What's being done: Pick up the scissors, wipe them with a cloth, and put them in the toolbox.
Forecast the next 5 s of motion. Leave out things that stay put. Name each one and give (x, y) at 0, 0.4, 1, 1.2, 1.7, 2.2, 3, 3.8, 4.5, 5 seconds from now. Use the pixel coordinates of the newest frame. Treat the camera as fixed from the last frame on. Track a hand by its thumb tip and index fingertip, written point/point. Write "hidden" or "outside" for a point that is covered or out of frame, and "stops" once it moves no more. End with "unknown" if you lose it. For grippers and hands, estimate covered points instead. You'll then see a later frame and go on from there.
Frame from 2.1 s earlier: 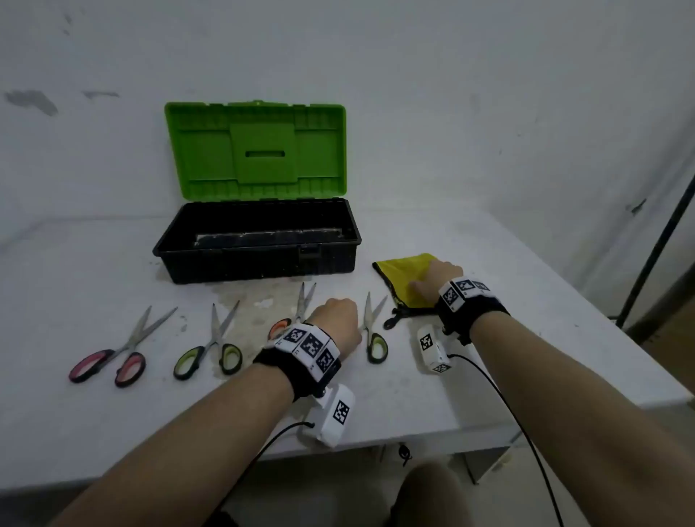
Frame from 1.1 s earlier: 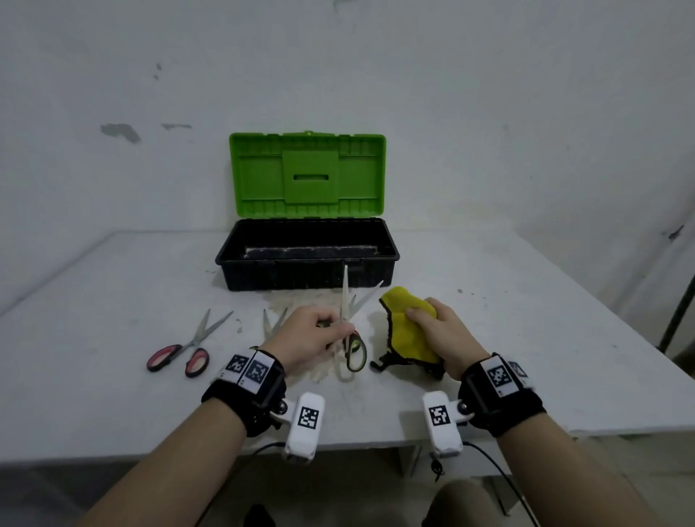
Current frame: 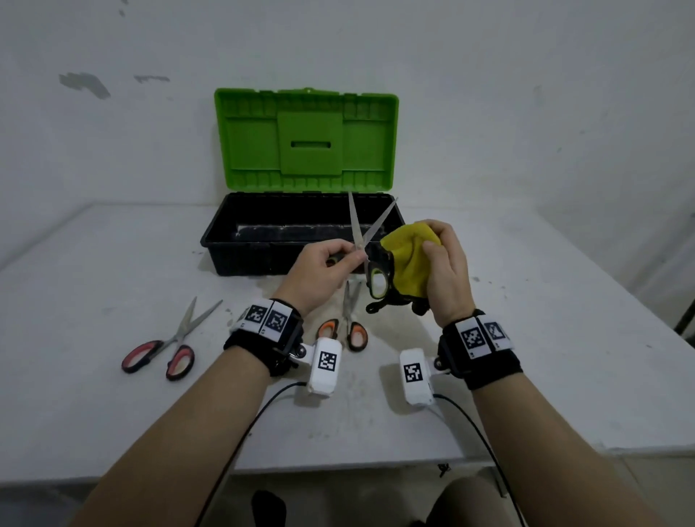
scissors with green and black handles: (362, 249) (355, 258) (367, 278) (369, 283) (371, 305) (372, 299) (371, 307) (356, 307) (358, 307) (371, 335)
yellow cloth with black trim: (408, 261) (397, 274) (401, 290) (405, 304) (395, 311) (401, 317) (397, 321) (423, 318) (409, 332) (398, 336)
left hand: (361, 252)/(361, 265) (354, 260)/(356, 271) (371, 284)/(362, 300) (372, 287)/(365, 303) (373, 308)/(370, 322) (374, 301)/(369, 318) (373, 308)/(370, 322) (348, 315)/(345, 317) (353, 309)/(349, 314) (365, 327)/(357, 327)
right hand: (428, 243)/(417, 230) (403, 258)/(405, 241) (390, 285)/(397, 277) (392, 292)/(402, 288) (381, 302)/(386, 296) (388, 303)/(398, 302) (380, 307)/(386, 304) (426, 291)/(431, 294) (406, 310)/(408, 300) (386, 324)/(387, 309)

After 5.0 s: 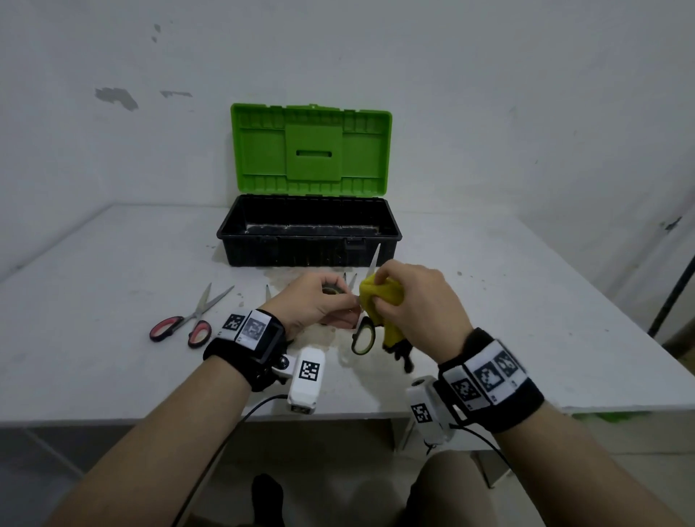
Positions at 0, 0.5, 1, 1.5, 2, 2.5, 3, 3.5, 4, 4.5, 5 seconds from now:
scissors with green and black handles: (364, 308) (363, 314) (365, 325) (368, 327) (367, 319) (366, 310) (368, 307) (358, 315) (357, 334) (362, 328) (360, 316)
yellow cloth with black trim: (384, 304) (385, 313) (393, 310) (386, 315) (391, 313) (412, 293) (412, 284) (383, 333) (377, 332) (385, 336) (377, 340)
left hand: (359, 301)/(352, 301) (360, 310)/(358, 304) (363, 327)/(359, 322) (368, 320)/(367, 316) (365, 317)/(365, 308) (361, 314)/(360, 306) (362, 311)/(364, 304) (361, 289)/(356, 311) (365, 283)/(351, 298) (358, 283)/(345, 298) (350, 275)/(343, 290)
right hand: (375, 295)/(376, 283) (377, 299)/(375, 289) (386, 289)/(384, 286) (373, 309)/(370, 303) (379, 303)/(379, 299) (410, 270)/(410, 269) (416, 262)/(416, 258) (379, 310)/(382, 305) (375, 305)/(380, 309) (377, 315)/(374, 310) (368, 330)/(368, 325)

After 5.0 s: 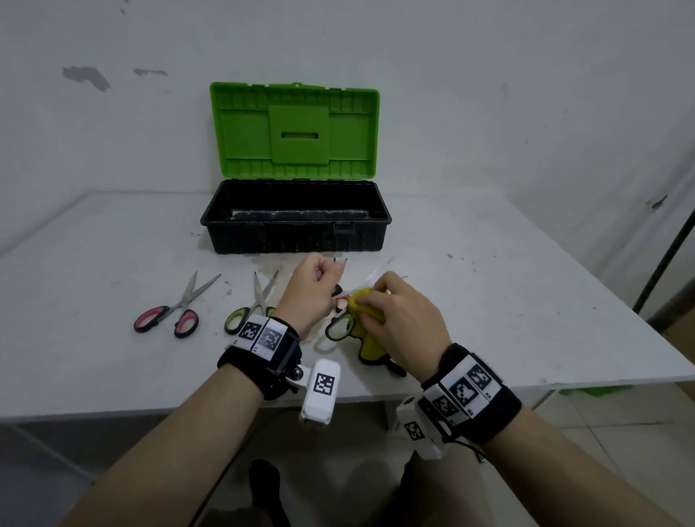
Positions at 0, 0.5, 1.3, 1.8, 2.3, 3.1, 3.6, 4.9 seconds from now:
scissors with green and black handles: (350, 301) (354, 290) (355, 289) (358, 283) (352, 283) (342, 278) (326, 275) (335, 275)
yellow cloth with black trim: (367, 324) (386, 301) (376, 305) (383, 296) (381, 297) (383, 294) (377, 297) (376, 314)
left hand: (339, 259)/(332, 275) (333, 259)/(331, 275) (335, 253)/(331, 272) (354, 276)/(357, 285) (345, 280)/(355, 284) (340, 281)/(347, 283) (329, 276)/(338, 281) (334, 279)/(340, 271)
right hand: (359, 314)/(359, 309) (380, 288)/(377, 285) (371, 289)/(370, 283) (371, 280)/(372, 273) (376, 281)/(377, 273) (378, 277)/(377, 270) (376, 277)/(373, 271) (359, 292)/(368, 286)

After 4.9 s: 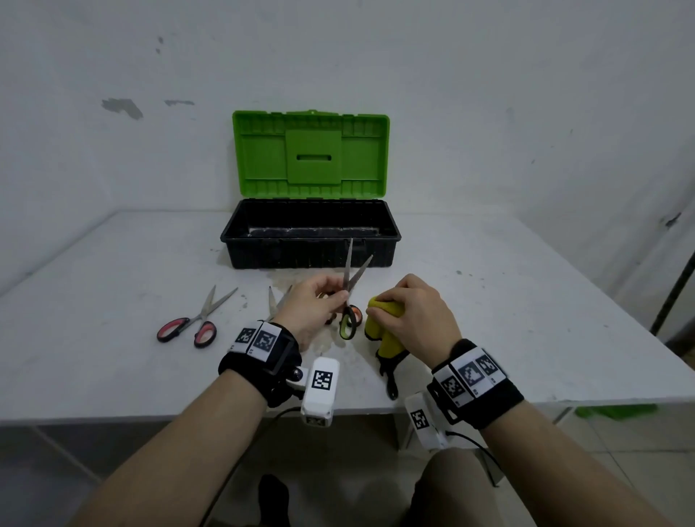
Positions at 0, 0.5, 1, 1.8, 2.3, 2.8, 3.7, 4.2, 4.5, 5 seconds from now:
scissors with green and black handles: (346, 289) (348, 303) (346, 294) (360, 299) (373, 293) (371, 296) stops
yellow cloth with black trim: (386, 327) (383, 328) (393, 320) (384, 316) (406, 294) (394, 314) (391, 295) (391, 300) (421, 285) (420, 283)
left hand: (345, 293)/(351, 286) (347, 303)/(348, 302) (346, 296)/(343, 306) (359, 303)/(355, 318) (375, 296)/(367, 313) (372, 301)/(363, 319) (370, 298)/(374, 309) (376, 302)/(371, 318) stops
right hand: (370, 306)/(377, 301) (371, 306)/(376, 303) (387, 299)/(388, 293) (378, 309)/(377, 293) (406, 281)/(405, 272) (384, 300)/(386, 290) (379, 301)/(391, 279) (388, 300)/(385, 290) (416, 277)/(412, 273) (416, 272)/(412, 269)

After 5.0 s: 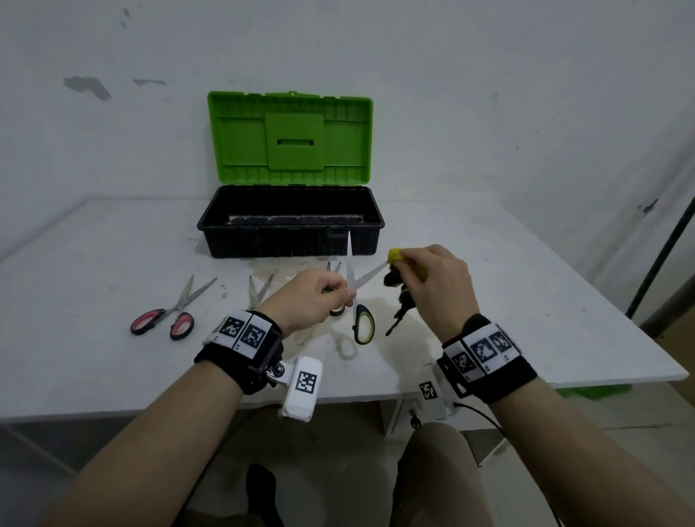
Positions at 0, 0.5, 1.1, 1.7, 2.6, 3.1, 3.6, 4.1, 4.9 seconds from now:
scissors with green and black handles: (353, 287) (352, 300) (348, 291) (347, 304) (354, 301) (354, 311) (357, 311) (354, 307) (360, 312)
yellow cloth with black trim: (402, 269) (397, 273) (367, 301) (360, 305) (384, 276) (376, 291) (370, 304) (392, 282) (359, 315)
left hand: (353, 289)/(348, 307) (348, 303)/(348, 305) (348, 290)/(345, 305) (354, 302)/(345, 312) (355, 301)/(349, 310) (357, 312)/(350, 321) (357, 312)/(353, 325) (351, 307)/(349, 319) (355, 277)/(350, 294)
right hand: (397, 259)/(393, 256) (392, 268)/(392, 259) (364, 303)/(360, 291) (361, 309)/(357, 302) (378, 268)/(378, 268) (372, 283)/(371, 282) (365, 298)/(365, 293) (385, 274)/(384, 270) (351, 310)/(352, 310)

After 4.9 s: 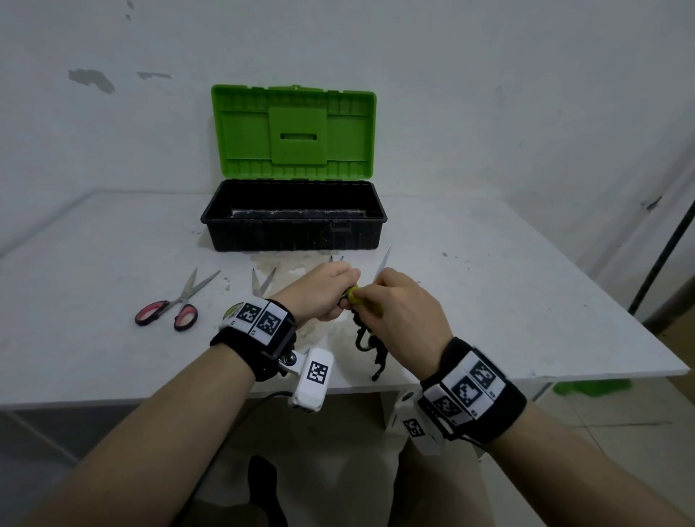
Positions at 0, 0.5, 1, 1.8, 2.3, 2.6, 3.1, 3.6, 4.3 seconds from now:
scissors with green and black handles: (362, 304) (361, 294) (362, 281) (354, 274) (361, 267) (364, 265) (378, 243) (375, 248) (355, 231)
yellow cloth with black trim: (362, 304) (383, 300) (371, 293) (406, 287) (426, 279) (414, 287) stops
left hand: (358, 270)/(353, 286) (343, 271)/(341, 286) (354, 275)/(355, 295) (344, 269)/(348, 288) (350, 266)/(357, 282) (353, 263)/(359, 278) (345, 265)/(350, 263) (355, 279)/(356, 277) (342, 253)/(342, 252)
right hand: (353, 302)/(354, 302) (376, 289)/(377, 292) (362, 292)/(362, 291) (390, 278)/(392, 274) (421, 256)/(426, 257) (412, 256)/(423, 249) (396, 259)/(392, 261) (388, 264)/(383, 264) (348, 250)/(366, 247)

